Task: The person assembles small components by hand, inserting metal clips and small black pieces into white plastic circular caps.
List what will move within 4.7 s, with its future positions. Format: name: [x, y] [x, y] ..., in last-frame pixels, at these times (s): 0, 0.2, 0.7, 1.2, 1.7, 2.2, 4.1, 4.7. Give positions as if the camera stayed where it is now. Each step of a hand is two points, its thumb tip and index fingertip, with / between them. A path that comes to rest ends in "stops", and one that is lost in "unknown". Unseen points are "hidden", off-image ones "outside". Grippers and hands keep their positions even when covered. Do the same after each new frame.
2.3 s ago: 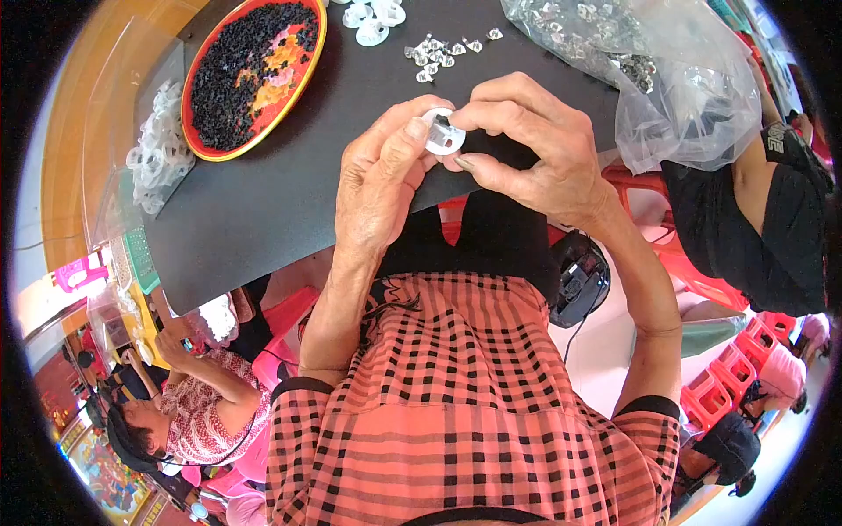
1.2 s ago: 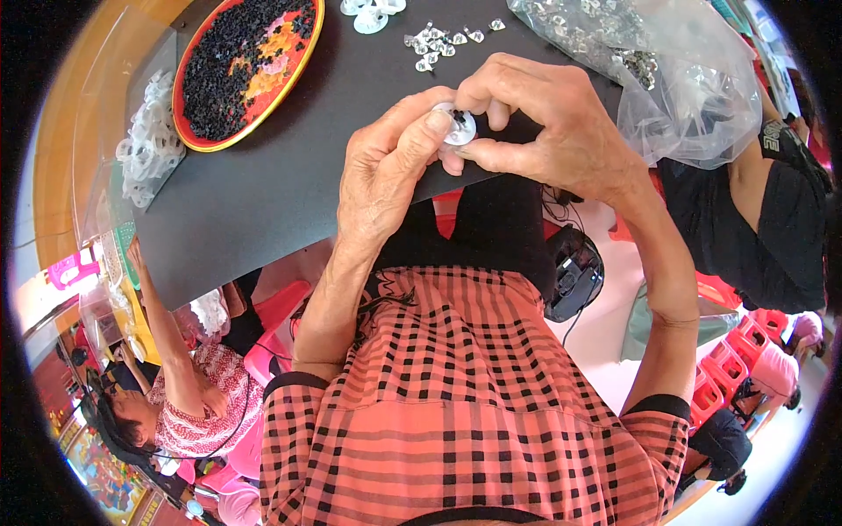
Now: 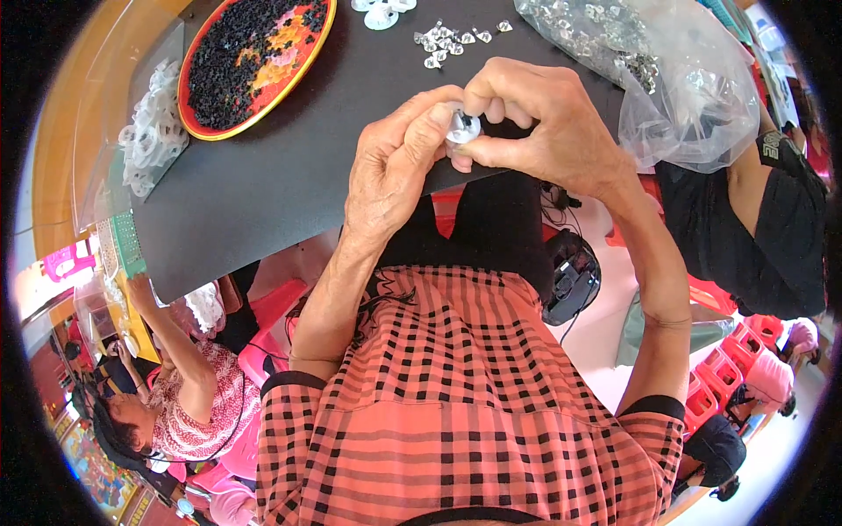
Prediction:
white plastic circular cap: [460, 124] [456, 115] [451, 114] [456, 112] [467, 123] [458, 112] [73, 126] hidden
left hand: [442, 109]/[471, 103] [429, 100]/[461, 87] [427, 98]/[457, 94] [431, 96]/[466, 89] [457, 104]/[473, 97] [436, 97]/[468, 93] [70, 124]/[70, 112] [409, 124]/[411, 106]
right hand: [476, 151]/[495, 119] [475, 144]/[476, 111] [463, 140]/[460, 103] [485, 135]/[470, 103] [485, 131]/[475, 110] [493, 127]/[479, 101] [499, 118]/[488, 103] [473, 33]/[457, 19]

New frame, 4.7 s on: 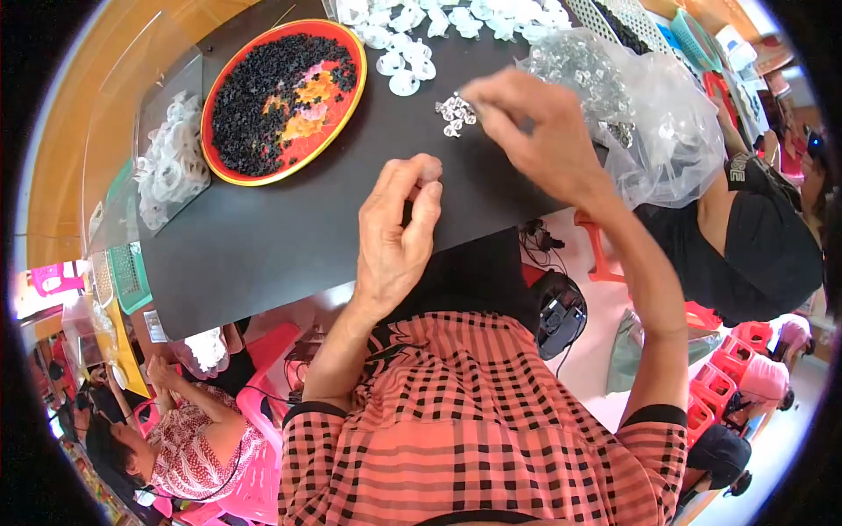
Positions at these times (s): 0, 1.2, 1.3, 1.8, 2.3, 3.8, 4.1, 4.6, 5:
white plastic circular cap: [424, 70] [459, 181] [464, 177] [469, 180] [460, 181] [458, 165] stops
small metal clip: [509, 93] [509, 93] [509, 93] [509, 93] [506, 96] [455, 165] stops
left hand: [433, 186]/[435, 170] [434, 164]/[459, 161] [440, 163]/[466, 159] [440, 170]/[459, 160] [434, 171]/[452, 161] unknown
right hand: [488, 108]/[476, 94] [463, 171]/[449, 163] [471, 163]/[460, 156] [507, 155]/[504, 151] [524, 114]/[524, 103] [480, 169]/[478, 166] [477, 173]/[479, 169] [476, 183]/[470, 169] [473, 187]/[473, 173]

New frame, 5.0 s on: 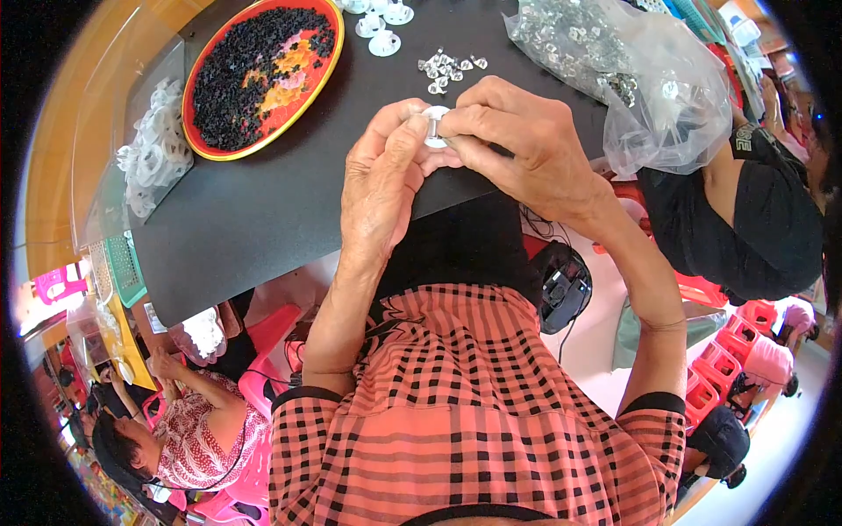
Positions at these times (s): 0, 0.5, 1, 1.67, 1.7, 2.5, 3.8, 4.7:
white plastic circular cap: [437, 126] [438, 126] [433, 123] [436, 122] [438, 122] [442, 125] [445, 129] [456, 134]
left hand: [412, 118]/[432, 106] [416, 119]/[433, 106] [410, 118]/[429, 103] [410, 121]/[437, 104] [410, 120]/[436, 103] [414, 124]/[436, 105] [436, 134]/[450, 109] [453, 135]/[458, 112]
right hand: [457, 145]/[456, 129] [456, 140]/[456, 129] [452, 154]/[447, 132] [457, 151]/[455, 135] [457, 151]/[456, 135] [464, 140]/[457, 127] [468, 132]/[454, 114] [500, 140]/[487, 129]

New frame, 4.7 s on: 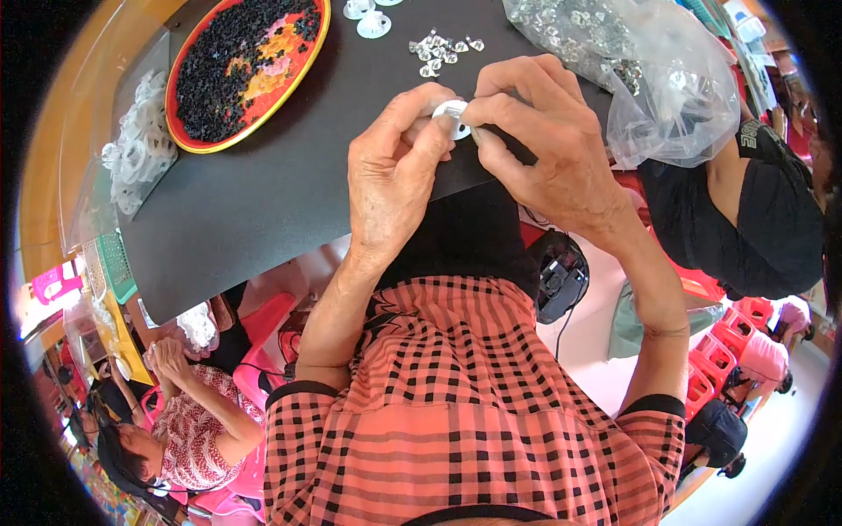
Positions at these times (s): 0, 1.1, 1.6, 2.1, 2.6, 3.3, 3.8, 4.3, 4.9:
white plastic circular cap: [451, 120] [447, 116] [442, 117] [452, 127] [447, 119] [440, 115] [437, 114] [431, 110] [432, 123]
left hand: [448, 121]/[454, 97] [439, 123]/[443, 96] [431, 113]/[417, 73] [419, 111]/[454, 98] [416, 114]/[450, 95] [404, 105]/[440, 89] [403, 106]/[438, 92] [403, 102]/[440, 88] [407, 128]/[436, 98]
right hand: [498, 127]/[484, 115] [478, 130]/[468, 115] [459, 138]/[456, 92] [462, 144]/[447, 101] [472, 143]/[465, 115] [457, 135]/[450, 109] [453, 130]/[450, 109] [470, 112]/[457, 89] [384, 32]/[375, 20]

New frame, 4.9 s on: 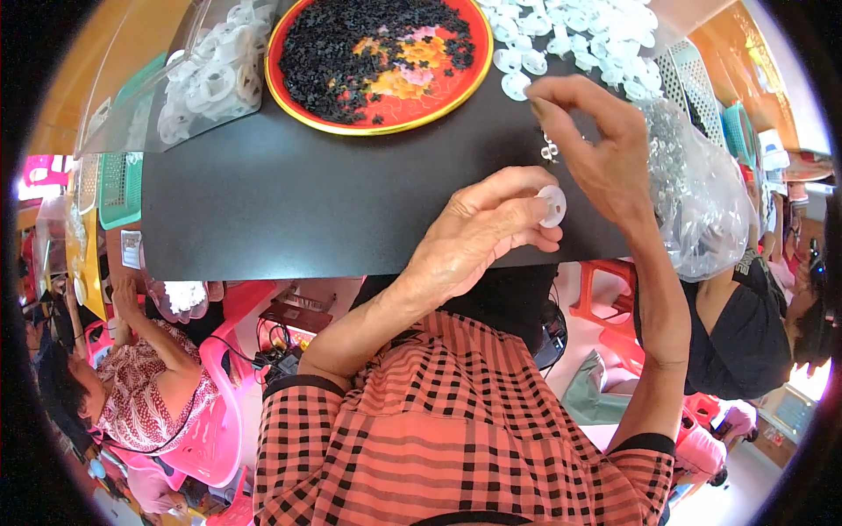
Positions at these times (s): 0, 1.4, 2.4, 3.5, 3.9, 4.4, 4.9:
white plastic circular cap: [550, 206] [551, 219] [551, 216] [521, 193] [517, 184] [528, 195] [527, 197]
left hand: [535, 204]/[555, 184] [549, 220]/[562, 214] [551, 212]/[561, 210] [490, 167]/[526, 169] [487, 157]/[522, 161] [501, 167]/[530, 177] [505, 168]/[537, 183]
right hand: [544, 110]/[541, 95] [421, 72]/[426, 69] [432, 79]/[424, 73] [483, 83]/[482, 77] [553, 177]/[548, 166] [554, 191]/[558, 187] [546, 193]/[551, 187]

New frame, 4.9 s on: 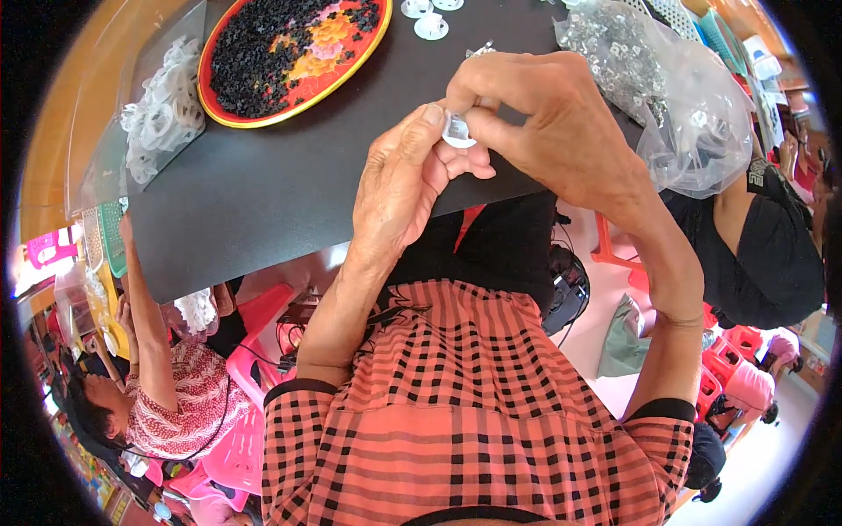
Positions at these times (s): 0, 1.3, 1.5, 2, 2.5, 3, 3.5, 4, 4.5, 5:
small black piece: hidden hidden [456, 111] [455, 111] [455, 111] [465, 120] [475, 129] [477, 132] [464, 118] [462, 118]
left hand: [427, 107]/[473, 114] [428, 105]/[464, 95] [434, 106]/[467, 95] [418, 102]/[468, 110] [417, 98]/[476, 106] [428, 111]/[482, 114] [441, 114]/[485, 118] [441, 114]/[485, 117] [430, 110]/[472, 106] [434, 113]/[471, 106]
right hand: [472, 117]/[475, 109] [473, 107]/[485, 103] [478, 112]/[479, 101] [473, 118]/[468, 100] [486, 137]/[470, 107] [485, 140]/[471, 116] [495, 153]/[490, 118] [491, 156]/[493, 122] [492, 157]/[495, 123] [492, 155]/[488, 128]

